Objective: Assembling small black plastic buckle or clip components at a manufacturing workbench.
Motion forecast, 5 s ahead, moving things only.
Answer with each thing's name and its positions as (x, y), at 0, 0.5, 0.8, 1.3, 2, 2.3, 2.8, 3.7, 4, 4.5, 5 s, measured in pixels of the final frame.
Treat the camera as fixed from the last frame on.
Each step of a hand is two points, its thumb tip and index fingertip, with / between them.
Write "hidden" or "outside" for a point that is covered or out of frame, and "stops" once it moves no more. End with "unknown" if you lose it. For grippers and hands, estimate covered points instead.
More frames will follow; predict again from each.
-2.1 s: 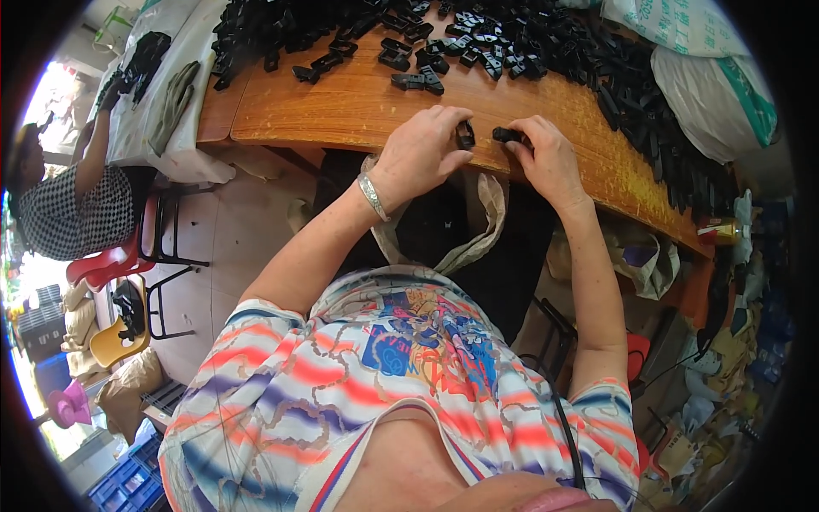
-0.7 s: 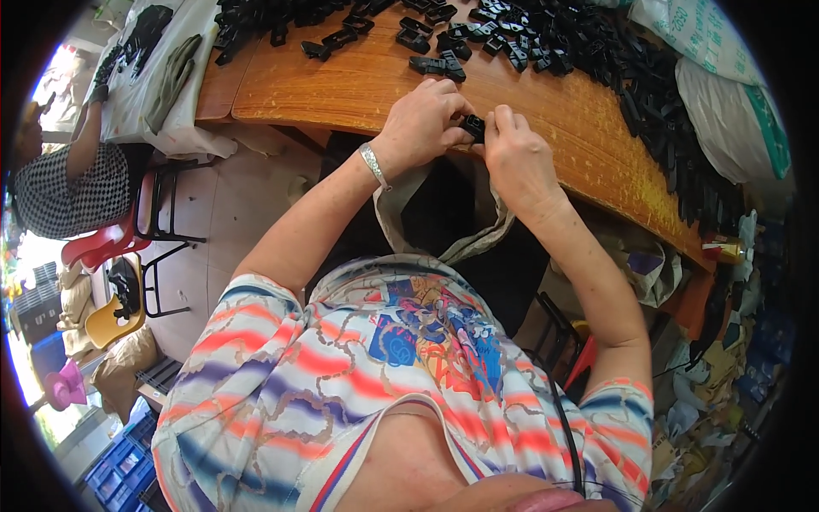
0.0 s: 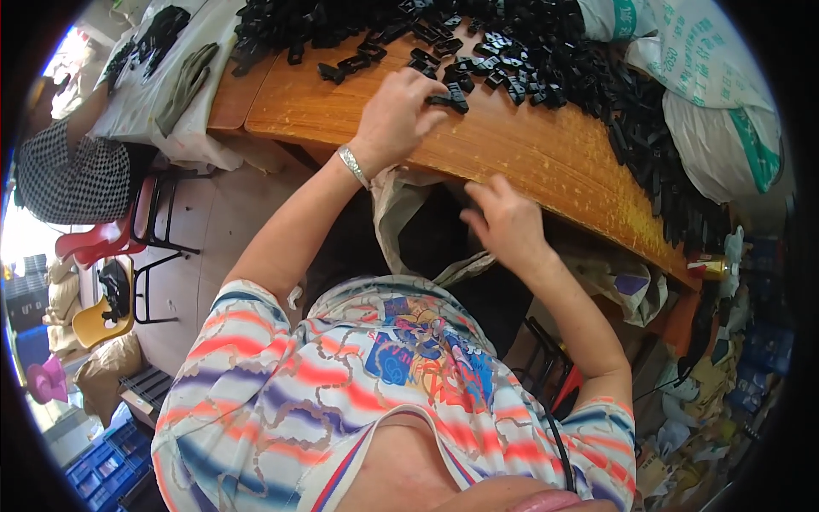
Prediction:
black plastic buckle frame: (436, 99) (453, 124) (472, 141) (474, 153) (476, 151) (477, 151) (469, 151) hidden hidden hidden hidden
black plastic buckle lever: hidden (526, 79) (514, 71) (521, 113) (524, 163) (501, 148) (476, 154) hidden hidden hidden hidden
black plastic buckle frame: (457, 99) (457, 99) (457, 99) (457, 99) (457, 99) (457, 99) (457, 99) (480, 130) (472, 131) (468, 131) (463, 128)
black plastic buckle lever: hidden hidden hidden hidden hidden hidden hidden (534, 95) (523, 124) (485, 131) (469, 131)
left hand: (441, 111)/(441, 91) (454, 135)/(447, 122) (467, 144)/(477, 124) (454, 146)/(469, 132) (458, 158)/(464, 134) (462, 157)/(465, 138) (461, 156)/(464, 138) (469, 137)/(468, 127) (462, 138)/(466, 114) (460, 138)/(461, 120) (460, 136)/(459, 118)
right hand: (469, 212)/(473, 192) (527, 84)/(528, 78) (509, 75)/(519, 71) (525, 100)/(515, 101) (536, 161)/(539, 149) (505, 161)/(506, 142) (490, 166)/(485, 145) (539, 101)/(537, 92) (524, 117)/(527, 113) (487, 141)/(486, 124) (479, 142)/(477, 118)

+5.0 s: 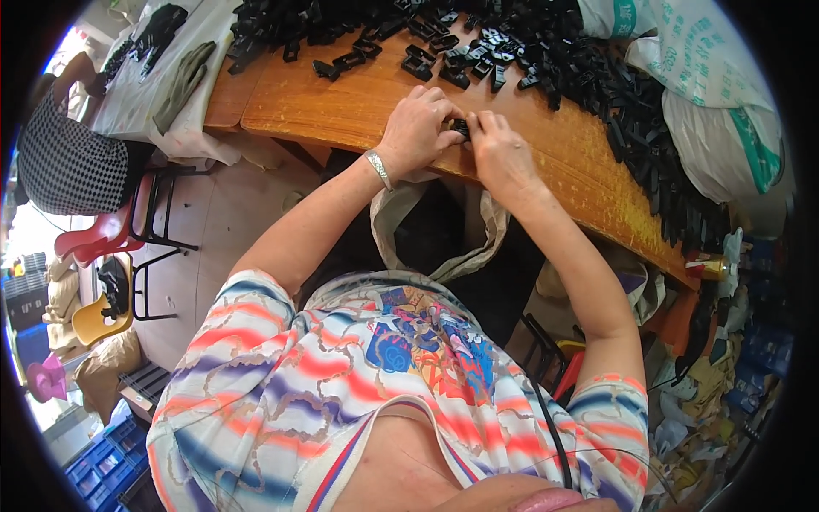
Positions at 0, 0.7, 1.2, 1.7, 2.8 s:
black plastic buckle frame: (454, 77) (459, 80) (459, 92) (474, 113) (448, 185)
black plastic buckle lever: hidden hidden (525, 90) (518, 127) (454, 189)
left hand: (456, 134)/(455, 116) (452, 78)/(458, 69) (454, 95)/(451, 83) (464, 128)/(466, 116) (419, 80)/(425, 62)
right hand: (475, 141)/(473, 116) (488, 152)/(491, 146) (526, 91)/(525, 84) (516, 130)/(518, 116) (458, 199)/(458, 178)

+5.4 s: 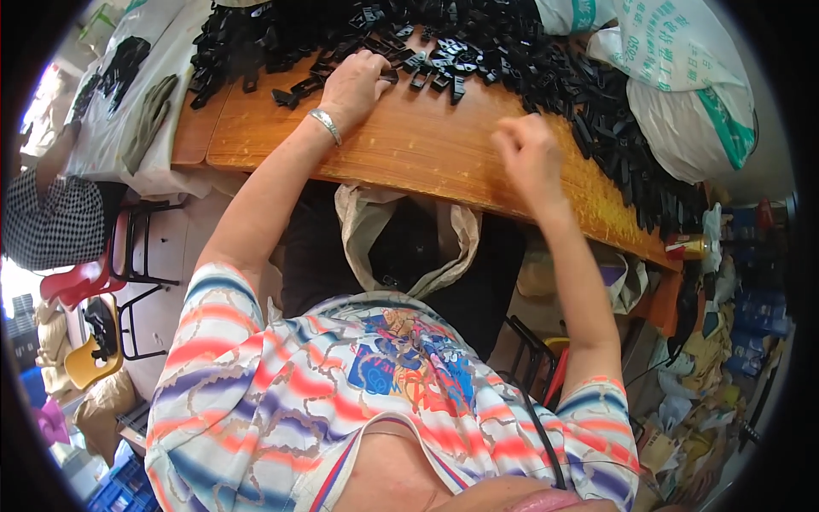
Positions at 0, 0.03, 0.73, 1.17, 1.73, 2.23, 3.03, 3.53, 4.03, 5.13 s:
black plastic buckle frame: (386, 76) (393, 77) (423, 118) (418, 117) hidden hidden hidden hidden hidden hidden
black plastic buckle lever: hidden hidden (446, 118) (426, 119) hidden hidden hidden hidden hidden hidden
black plastic buckle frame: hidden hidden hidden hidden (427, 79) (429, 113) (443, 134) (438, 129) (432, 154) hidden
black plastic buckle lever: hidden hidden hidden hidden hidden (495, 78) (479, 120) (449, 128) (437, 155) hidden
left hand: (388, 83)/(388, 68) (393, 86)/(392, 71) (424, 125)/(422, 106) (424, 124)/(423, 90) (428, 83)/(421, 68) (420, 120)/(428, 100) (428, 132)/(441, 116) (431, 137)/(431, 122) (421, 122)/(434, 113) (426, 97)/(424, 85)
right hand: (492, 141)/(500, 129) (510, 130)/(518, 119) (443, 122)/(440, 106) (432, 128)/(423, 107) (421, 213)/(421, 195) (500, 80)/(496, 73) (476, 129)/(479, 115) (453, 133)/(449, 117) (441, 168)/(438, 144) (501, 99)/(508, 87)

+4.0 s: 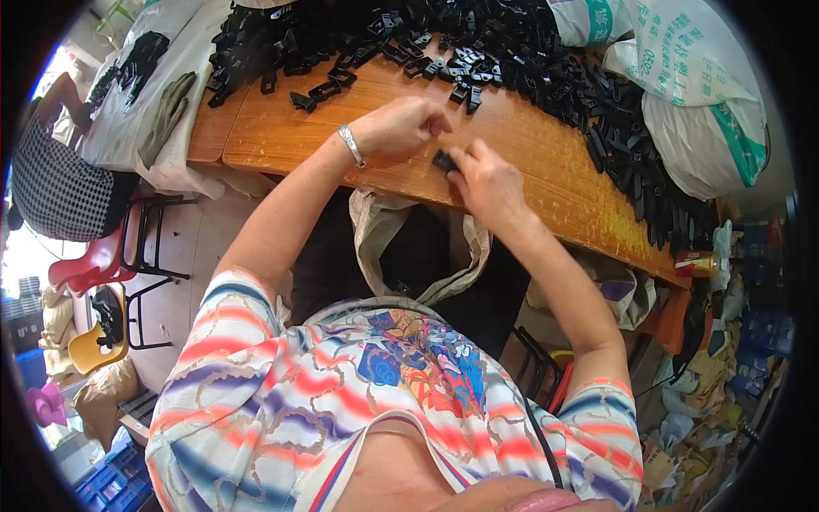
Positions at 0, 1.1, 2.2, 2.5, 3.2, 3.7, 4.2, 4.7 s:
black plastic buckle frame: hidden (445, 100) (445, 128) (440, 129) hidden hidden hidden hidden
black plastic buckle lever: hidden (514, 104) (459, 126) (446, 132) hidden hidden hidden hidden
black plastic buckle frame: hidden (478, 101) (478, 101) (478, 101) (473, 109) (447, 121) (438, 120) (420, 203)
black plastic buckle lever: hidden hidden hidden (509, 108) (509, 108) (482, 121) (445, 124) (426, 206)
left hand: (432, 129)/(446, 120) (438, 103)/(436, 91) (437, 138)/(432, 120) (435, 134)/(431, 118) (463, 105)/(478, 102) (439, 123)/(444, 105) (434, 127)/(434, 112) (435, 81)/(434, 66)
right hand: (452, 175)/(449, 151) (514, 106)/(521, 95) (460, 135)/(456, 119) (455, 141)/(450, 121) (501, 132)/(508, 118) (484, 130)/(486, 115) (456, 129)/(452, 117) (432, 216)/(430, 195)

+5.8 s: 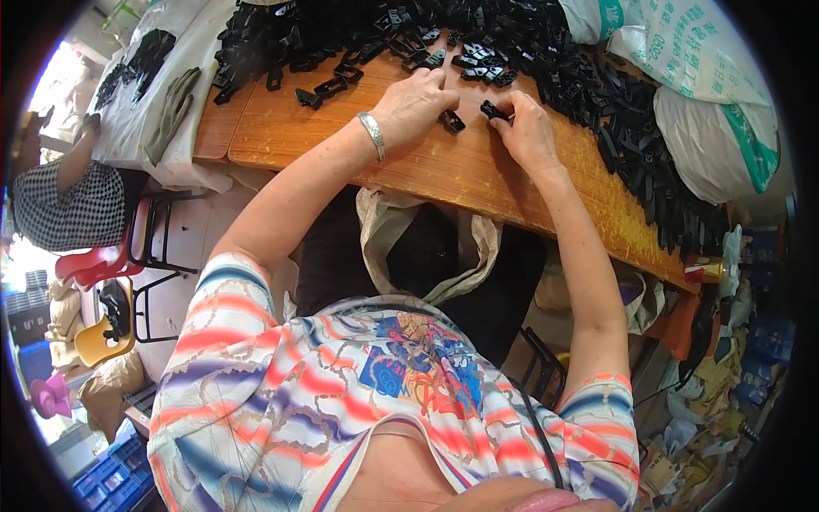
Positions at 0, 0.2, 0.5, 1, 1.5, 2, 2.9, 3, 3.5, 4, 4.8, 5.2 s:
black plastic buckle lever: (494, 113) (464, 110) (466, 118) (452, 123) hidden hidden hidden hidden hidden hidden hidden hidden
black plastic buckle frame: hidden hidden hidden hidden (412, 57) (445, 120) (433, 122) (435, 121) hidden hidden hidden hidden
black plastic buckle lever: hidden hidden hidden hidden hidden (475, 74) (443, 123) (442, 125) hidden hidden hidden hidden
black plastic buckle frame: hidden hidden hidden hidden (433, 64) (433, 64) (433, 64) (433, 64) (438, 68) (440, 73) (449, 111) (443, 113)
black plastic buckle lever: hidden hidden hidden hidden hidden hidden hidden hidden hidden (488, 72) (476, 95) (480, 99)
left hand: (435, 111)/(452, 103) (432, 121)/(436, 104) (440, 124)/(442, 108) (438, 124)/(438, 108) (419, 67)/(413, 58) (436, 125)/(433, 109) (433, 128)/(431, 113) (432, 126)/(430, 111) (436, 71)/(443, 56) (434, 69)/(428, 66) (437, 113)/(444, 103) (440, 122)/(435, 105)
right hand: (493, 117)/(500, 106) (468, 118)/(470, 104) (462, 125)/(462, 110) (459, 135)/(452, 113) (444, 222)/(437, 205) (483, 73)/(478, 69) (452, 129)/(444, 110) (451, 129)/(441, 111) (438, 222)/(435, 199) (497, 73)/(487, 65) (481, 94)/(482, 90) (480, 105)/(485, 93)

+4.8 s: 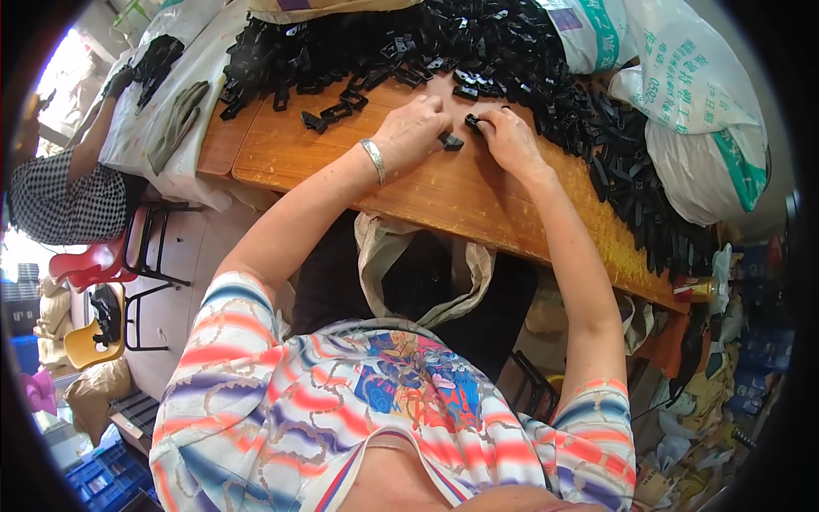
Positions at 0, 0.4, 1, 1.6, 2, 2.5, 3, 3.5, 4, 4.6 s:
black plastic buckle frame: (450, 141) (445, 142) (436, 142) (424, 230) hidden hidden hidden hidden hidden hidden
black plastic buckle lever: (475, 123) (479, 128) (451, 143) (438, 228) hidden hidden hidden hidden hidden hidden
black plastic buckle frame: hidden hidden hidden (357, 102) (403, 120) (461, 163) (457, 171) (450, 170) (446, 171) (428, 250)
black plastic buckle lever: hidden (508, 116) (508, 116) (508, 116) (508, 116) (508, 114) (491, 155) (466, 161) (452, 177) (430, 260)
left hand: (437, 140)/(444, 131) (440, 149)/(436, 132) (434, 152)/(430, 135) (362, 115)/(356, 95) (408, 132)/(398, 107) (438, 154)/(461, 141) (442, 168)/(452, 152) (444, 175)/(444, 158) (443, 178)/(446, 163) (395, 256)/(407, 238)
right hand: (480, 123)/(481, 119) (478, 133)/(484, 121) (453, 147)/(450, 134) (443, 235)/(441, 214) (474, 190)/(475, 181) (499, 116)/(510, 103) (502, 152)/(503, 139) (476, 167)/(474, 152) (464, 182)/(461, 170) (440, 262)/(441, 244)

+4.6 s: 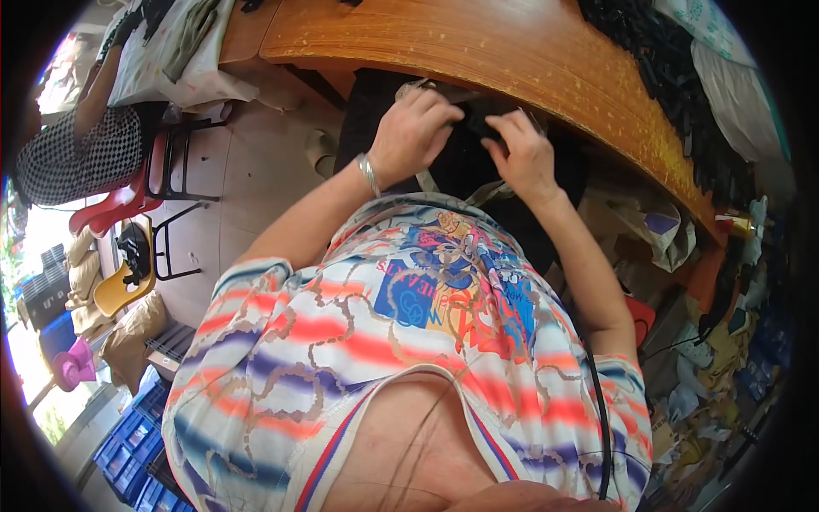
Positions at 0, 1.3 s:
left hand: (441, 128)/(455, 109) (444, 140)/(438, 139)
right hand: (488, 138)/(490, 118) (512, 151)/(518, 162)

